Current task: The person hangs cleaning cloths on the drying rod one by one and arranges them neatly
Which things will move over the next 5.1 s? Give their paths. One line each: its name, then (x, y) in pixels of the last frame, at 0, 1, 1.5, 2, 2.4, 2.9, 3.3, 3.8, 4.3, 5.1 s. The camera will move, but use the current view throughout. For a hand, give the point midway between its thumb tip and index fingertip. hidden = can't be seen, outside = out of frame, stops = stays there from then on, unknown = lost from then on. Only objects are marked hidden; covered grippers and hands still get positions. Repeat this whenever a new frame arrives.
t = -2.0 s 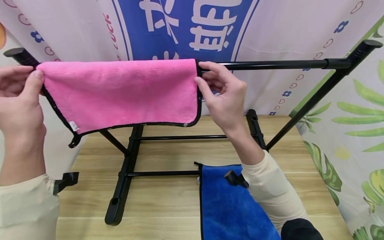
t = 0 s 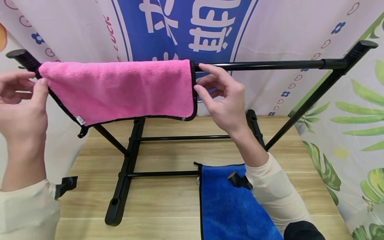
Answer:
blue cleaning cloth: (236, 208) (236, 208) (236, 208) (236, 208) (236, 208) (236, 208) (236, 208) (236, 208) (236, 208) (242, 201)
left hand: (33, 73) (69, 119) (95, 134) (104, 136) (105, 137) (107, 138) (109, 137) (113, 140) stops
right hand: (193, 77) (221, 100) (220, 111) (220, 127) (219, 147) (225, 168) (231, 179) (228, 184) (228, 186) (229, 181)

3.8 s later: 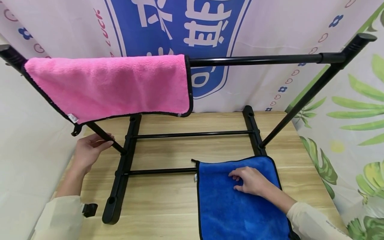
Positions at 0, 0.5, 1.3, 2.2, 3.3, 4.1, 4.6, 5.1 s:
blue cleaning cloth: (240, 199) (240, 199) (240, 200) (233, 191) (230, 177) (230, 167) (229, 163) (236, 150)
right hand: (226, 181) (226, 183) (227, 178) (223, 167) (226, 157) (231, 149) (235, 142) (245, 130)

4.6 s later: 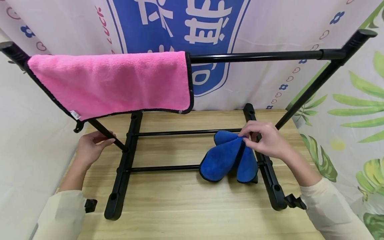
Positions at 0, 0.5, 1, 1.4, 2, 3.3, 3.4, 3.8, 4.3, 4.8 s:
blue cleaning cloth: (229, 157) (236, 145) (242, 143) (246, 138) (246, 129) (252, 116) (254, 114) (260, 102) (261, 99) (261, 98)
left hand: (109, 137) (109, 136) (108, 136) (108, 136) (109, 136) (105, 138) (106, 139) (133, 143) (186, 142) (221, 110)
right hand: (236, 139) (245, 127) (254, 118) (258, 112) (263, 100) (274, 80) (277, 76) (287, 63) (287, 56) (287, 52)

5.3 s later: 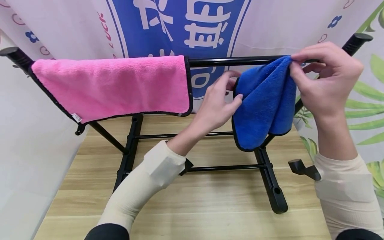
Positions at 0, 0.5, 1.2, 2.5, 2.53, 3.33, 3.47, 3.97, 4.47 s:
blue cleaning cloth: (263, 101) (253, 116) (245, 130) (253, 112) (253, 112) (253, 104) (256, 103) (262, 104) hidden
left hand: (235, 85) (250, 79) (255, 93) (236, 70) (236, 71) (221, 60) (222, 58) (222, 54) unknown
right hand: (287, 59) (270, 74) (252, 100) (265, 91) (265, 91) (294, 85) (300, 80) (320, 67) unknown

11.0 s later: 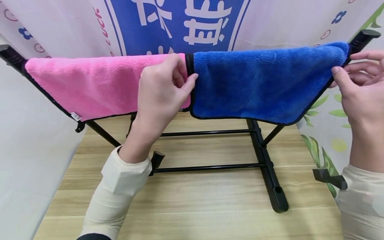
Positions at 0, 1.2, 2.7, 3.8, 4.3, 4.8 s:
left hand: (184, 75) (189, 76) (188, 55) (192, 55) (190, 62) (190, 62)
right hand: (338, 59) (341, 58) (345, 49) (343, 51) stops

